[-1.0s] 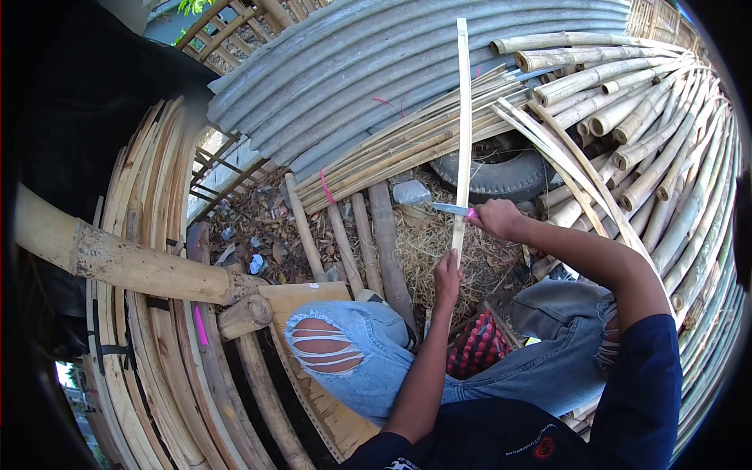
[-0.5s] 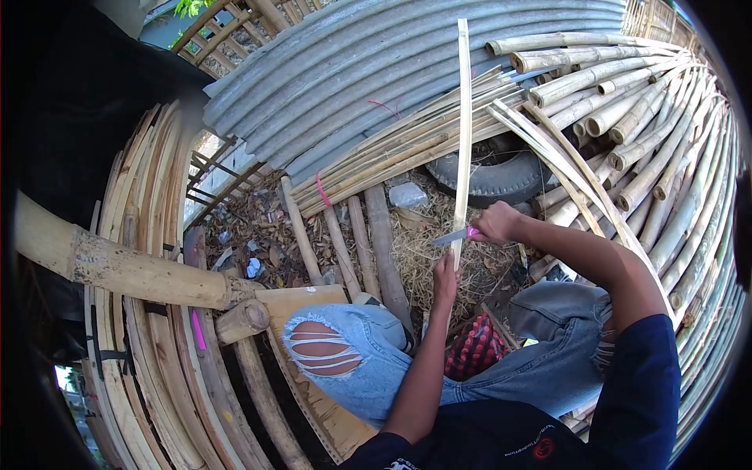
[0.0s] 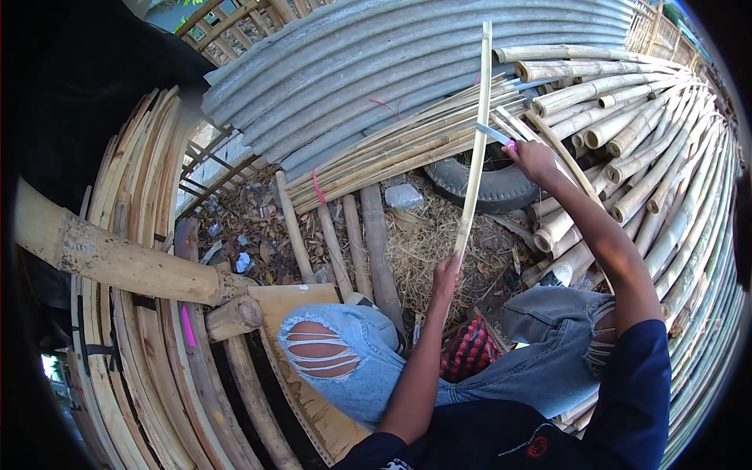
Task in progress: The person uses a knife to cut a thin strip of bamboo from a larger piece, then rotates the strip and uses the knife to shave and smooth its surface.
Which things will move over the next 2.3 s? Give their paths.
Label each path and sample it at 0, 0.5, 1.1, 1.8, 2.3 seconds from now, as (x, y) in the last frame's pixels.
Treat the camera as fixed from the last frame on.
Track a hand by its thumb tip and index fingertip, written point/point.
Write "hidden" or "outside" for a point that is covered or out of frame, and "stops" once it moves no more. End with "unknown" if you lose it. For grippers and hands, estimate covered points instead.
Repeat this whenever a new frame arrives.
long thin bamboo strip: (475, 184) (452, 185) (449, 179) (464, 188) (467, 191)
knife with pink handle: (501, 139) (459, 210) (463, 190) (459, 232) (469, 213)
left hand: (457, 252)/(459, 268) (448, 262)/(450, 280) (446, 265)/(447, 285) (454, 267)/(453, 285) (462, 266)/(456, 283)
right hand: (503, 152)/(519, 159) (471, 217)/(486, 212) (474, 206)/(487, 201) (469, 233)/(488, 227) (478, 212)/(496, 211)

